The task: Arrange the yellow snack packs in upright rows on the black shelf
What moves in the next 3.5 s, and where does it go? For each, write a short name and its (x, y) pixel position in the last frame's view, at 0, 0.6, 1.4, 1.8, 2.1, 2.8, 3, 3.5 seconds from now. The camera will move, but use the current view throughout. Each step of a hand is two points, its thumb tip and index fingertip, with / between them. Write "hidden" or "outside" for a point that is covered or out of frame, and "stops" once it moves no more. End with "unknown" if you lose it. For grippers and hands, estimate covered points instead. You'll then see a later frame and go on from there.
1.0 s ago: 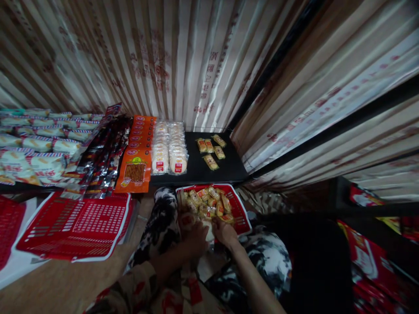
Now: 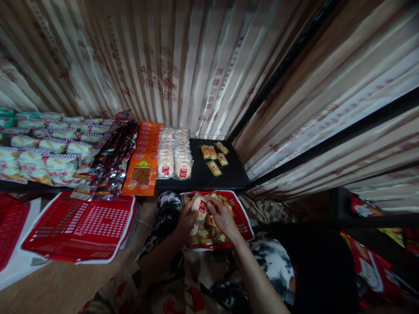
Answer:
white round cake pack with red label: (198, 208) (192, 204) (168, 183) (166, 176) (166, 175) (166, 172) stops
right hand: (209, 203)/(204, 200) (199, 209)/(192, 192) (173, 186)/(175, 178) (174, 186)/(176, 176) (173, 185)/(175, 174) (175, 184)/(173, 179) (184, 177)/(189, 171) (174, 170)/(185, 156)

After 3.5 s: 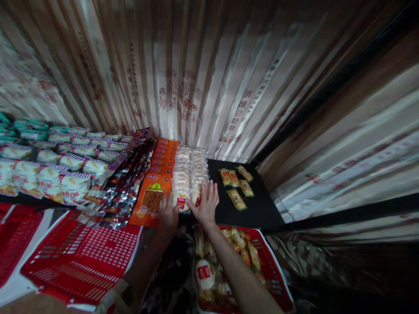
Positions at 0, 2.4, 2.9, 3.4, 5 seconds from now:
left hand: (177, 204)/(173, 193) (171, 153)/(180, 155) (173, 148)/(180, 152) (176, 147)/(181, 152) (199, 202)/(188, 184)
right hand: (189, 199)/(202, 184) (186, 199)/(197, 184) (187, 199)/(197, 184) (187, 199)/(196, 184) (217, 164)/(212, 158)

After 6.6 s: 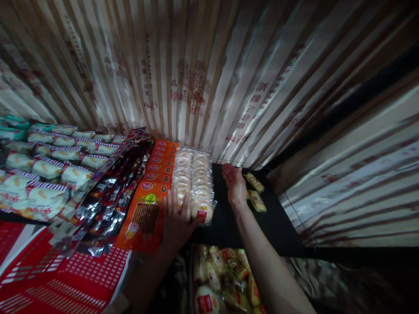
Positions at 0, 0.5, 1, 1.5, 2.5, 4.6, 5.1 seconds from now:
white round cake pack with red label: hidden hidden hidden (225, 288) (204, 252) (200, 214) (200, 214)
left hand: (199, 218)/(187, 195) (209, 264)/(215, 248) (206, 310)/(212, 281) (215, 293)/(212, 282) (197, 271)/(192, 246) (200, 278)/(209, 264) outside/(210, 301)
right hand: (240, 169)/(226, 166) (235, 275)/(228, 268) unknown

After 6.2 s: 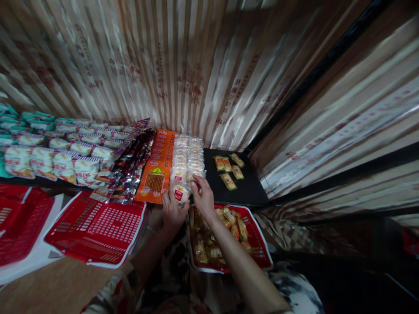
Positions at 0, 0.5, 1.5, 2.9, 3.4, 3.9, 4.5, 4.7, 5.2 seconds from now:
white round cake pack with red label: (180, 194) (180, 184) (180, 181) stops
white round cake pack with red label: hidden hidden hidden hidden hidden (205, 221) (200, 212) (196, 205) (195, 188)
left hand: (186, 200)/(172, 184) (185, 188)/(170, 176) (184, 183)/(173, 174) (185, 196)/(184, 187) (197, 238)/(196, 227) (197, 234)/(195, 220) (194, 219)/(194, 214) (191, 211)/(189, 204) (192, 200)/(188, 187)
right hand: (194, 184)/(192, 177) (195, 181)/(199, 170) (194, 181)/(199, 171) (210, 203)/(212, 193) (196, 217)/(193, 217) (216, 221)/(212, 220) (208, 215)/(206, 212) (204, 205)/(202, 203) (203, 186)/(201, 186)

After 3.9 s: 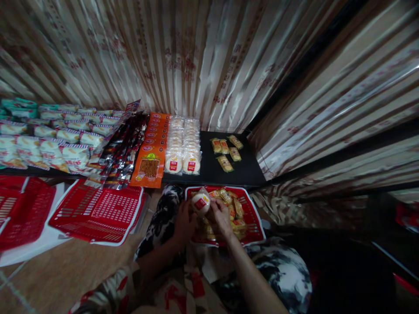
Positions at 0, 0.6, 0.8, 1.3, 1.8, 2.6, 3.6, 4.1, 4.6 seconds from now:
white round cake pack with red label: (200, 202) (194, 194) (191, 188) (191, 171) (191, 169) (192, 169) (192, 166) (191, 167) hidden
left hand: (193, 214)/(191, 201) (189, 200)/(189, 196) (185, 193)/(184, 187) (187, 183)/(183, 170) (189, 185)/(189, 175) (189, 185)/(190, 176) (188, 168)/(178, 157) (188, 167)/(180, 157) unknown
right hand: (211, 201)/(208, 201) (202, 196)/(201, 194) (198, 187)/(197, 185) (197, 169)/(196, 169) (197, 169)/(199, 164) (195, 175)/(201, 165) (193, 169)/(200, 162) unknown

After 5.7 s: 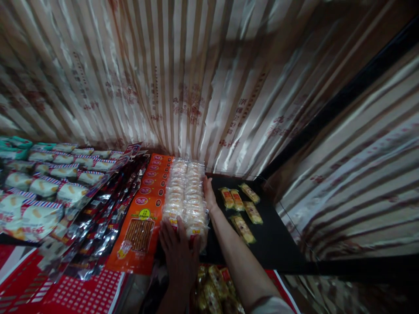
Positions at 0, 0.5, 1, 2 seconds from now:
right hand: (212, 178)/(200, 173) (212, 169)/(200, 165) (211, 166)/(199, 165) (205, 242)/(212, 225)

